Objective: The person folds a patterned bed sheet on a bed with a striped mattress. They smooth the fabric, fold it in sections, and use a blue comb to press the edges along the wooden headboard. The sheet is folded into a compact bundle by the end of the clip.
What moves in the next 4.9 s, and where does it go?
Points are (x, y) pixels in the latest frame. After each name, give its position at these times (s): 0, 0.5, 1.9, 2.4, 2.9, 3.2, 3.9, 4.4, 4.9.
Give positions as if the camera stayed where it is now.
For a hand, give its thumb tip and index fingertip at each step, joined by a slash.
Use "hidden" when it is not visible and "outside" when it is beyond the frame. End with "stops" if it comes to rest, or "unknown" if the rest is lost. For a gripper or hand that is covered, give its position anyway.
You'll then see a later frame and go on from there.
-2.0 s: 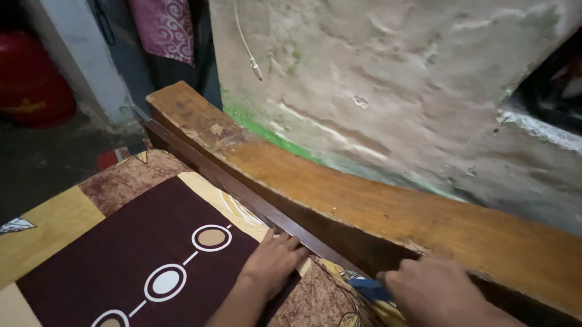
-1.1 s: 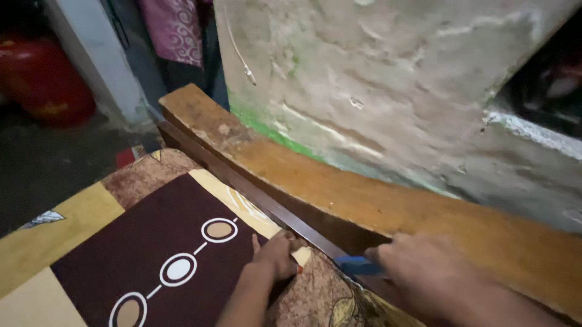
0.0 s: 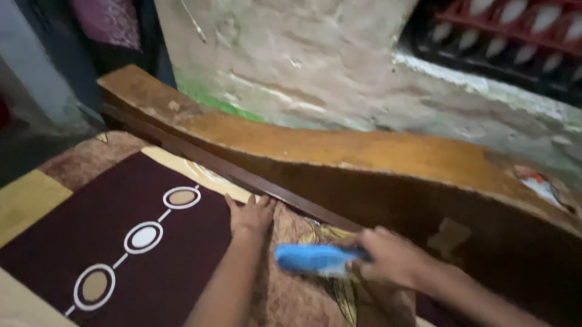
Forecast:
blue comb: (318, 259) hidden hidden hidden outside outside (411, 266) (411, 259) (378, 236)
patterned bed sheet: (164, 245) (208, 242) (234, 249) (224, 249) (218, 263) (228, 259) (190, 247) (185, 236) (179, 233)
left hand: (267, 218)/(275, 198) (274, 221)/(275, 203) (294, 253)/(309, 219) (290, 254)/(309, 220) (304, 241)/(312, 219) (311, 257)/(325, 225) (303, 218)/(291, 212) (300, 244)/(306, 227) (296, 231)/(307, 211)
right hand: (359, 269)/(344, 251) (489, 311)/(479, 291) (428, 290)/(426, 254) (362, 285)/(362, 248) (332, 323)/(328, 295) outside/(320, 326) (456, 280)/(446, 273) (431, 264)/(436, 258) (403, 246)/(408, 241)

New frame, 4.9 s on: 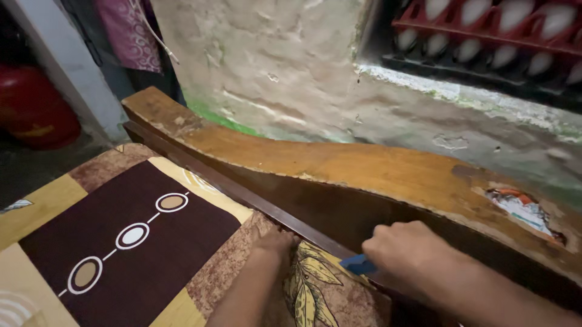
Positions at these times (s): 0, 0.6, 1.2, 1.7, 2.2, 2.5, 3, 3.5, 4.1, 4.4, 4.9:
blue comb: (357, 264) (351, 269) (335, 254) (357, 265) (381, 278) (374, 279) (365, 280) (400, 285) (371, 282) (361, 282) (369, 262)
patterned bed sheet: (173, 250) (167, 245) (159, 244) (165, 248) (167, 260) (170, 257) (175, 251) (173, 259) (169, 256) (166, 261) (156, 253)
left hand: (289, 254)/(304, 233) (289, 251)/(305, 235) (283, 261)/(302, 239) (295, 251)/(304, 240) (298, 250)/(295, 243) (289, 256)/(292, 248) (293, 251)/(300, 243) (274, 266)/(288, 236) (280, 273)/(284, 235) (279, 273)/(284, 238) (284, 259)/(287, 232)
right hand: (385, 278)/(393, 271) (380, 280)/(378, 275) (353, 264)/(365, 259) (351, 282)/(349, 273) (402, 280)/(408, 279) (404, 289)/(406, 281) (404, 296)/(397, 289) (438, 309)/(448, 307) (410, 292)/(405, 286) (400, 300)/(390, 287) (395, 268)/(393, 267)

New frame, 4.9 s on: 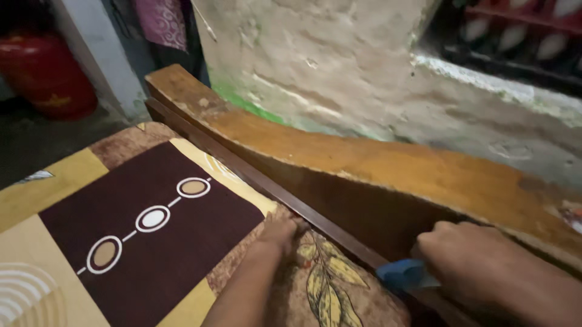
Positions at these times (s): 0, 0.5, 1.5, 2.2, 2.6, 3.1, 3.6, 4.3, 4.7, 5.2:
blue comb: (406, 274) (321, 255) hidden outside stops
patterned bed sheet: (177, 241) (156, 235) (205, 240) (253, 272) (312, 305) outside outside outside outside outside
left hand: (303, 256)/(308, 229) (261, 227)/(266, 215) (261, 224)/(269, 206) (318, 286)/(337, 246) (314, 288)/(322, 243) (348, 275)/(343, 244) outside/(449, 308) outside/(457, 319) outside/(459, 312) outside/(458, 315)
right hand: (430, 281)/(427, 280) (349, 264)/(350, 262) (398, 326)/(394, 308) outside outside outside outside outside outside outside

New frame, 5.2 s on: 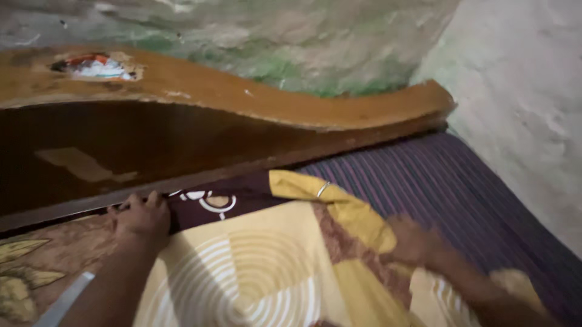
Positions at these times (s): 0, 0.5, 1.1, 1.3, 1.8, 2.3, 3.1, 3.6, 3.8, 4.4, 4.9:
patterned bed sheet: (236, 259) (294, 240) (317, 228) (320, 220) (321, 211) (327, 220) (320, 223) (279, 233) (276, 235) (263, 246) (240, 257)
left hand: (162, 228)/(158, 215) (315, 195)/(304, 171) (343, 190)/(329, 190) (337, 193)/(321, 184) (308, 176)/(300, 174) (306, 181)/(297, 176) (292, 188)/(279, 181) (224, 191)/(221, 186) (226, 194)/(226, 190) (207, 218)/(224, 193) (178, 219)/(154, 204)
right hand: (380, 262)/(388, 219) (372, 203)/(377, 192) (391, 179)/(383, 176) (393, 163)/(388, 151) (369, 171)/(381, 153) (390, 198)/(386, 196) (401, 171)/(402, 153) (333, 192)/(322, 169) (338, 178)/(330, 170) (312, 184)/(298, 160) (244, 208)/(241, 187)

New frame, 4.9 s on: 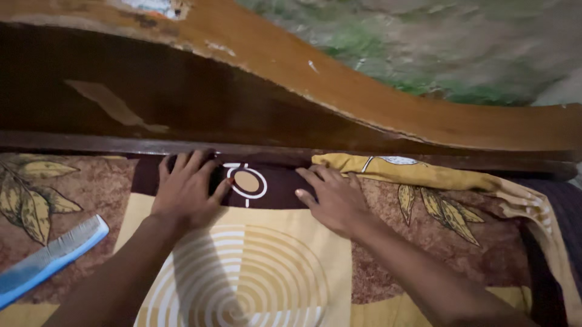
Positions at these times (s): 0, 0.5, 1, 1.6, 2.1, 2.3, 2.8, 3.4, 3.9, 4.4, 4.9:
blue comb: (47, 262) (47, 262) (19, 278) (181, 146) (251, 133) (246, 139) (235, 158) (209, 155) (199, 166) (163, 155) (154, 164)
patterned bed sheet: (277, 245) (218, 250) (102, 278) outside (38, 205) (51, 205) (23, 211) outside outside outside outside
left hand: (231, 181)/(214, 157) (135, 193)/(116, 160) (98, 221)/(88, 211) (150, 136)/(134, 103) (160, 184)/(174, 162) (164, 182)/(177, 166) (163, 183)/(164, 170) (151, 182)/(156, 173) (150, 179)/(158, 168) (150, 166)/(157, 158) (152, 178)/(155, 167)
right hand: (299, 194)/(303, 169) (279, 190)/(283, 170) (185, 211)/(181, 192) (196, 158)/(201, 140) (293, 117)/(274, 123) (282, 130)/(266, 126) (250, 149)/(240, 139) (236, 149)/(225, 138) (224, 165)/(206, 151) (192, 150)/(170, 131) (185, 167)/(169, 152)

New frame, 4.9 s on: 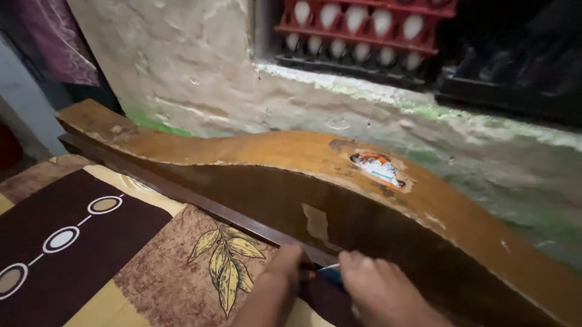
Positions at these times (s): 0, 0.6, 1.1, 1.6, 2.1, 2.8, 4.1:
blue comb: (331, 272) (347, 272) (427, 276) (448, 312) (489, 313) (454, 307) (452, 313)
patterned bed sheet: (168, 268) (175, 274) (245, 280) (282, 289) (286, 286) (272, 285) (271, 293)
left hand: (309, 274)/(313, 264) (308, 274)/(300, 264) (315, 269)/(318, 262) (394, 316)/(396, 286) outside/(399, 302) stops
right hand: (364, 290)/(353, 271) (372, 279)/(357, 257) (474, 273)/(450, 251) outside/(473, 321) (537, 315)/(500, 291) outside/(472, 297) (481, 322)/(465, 300)

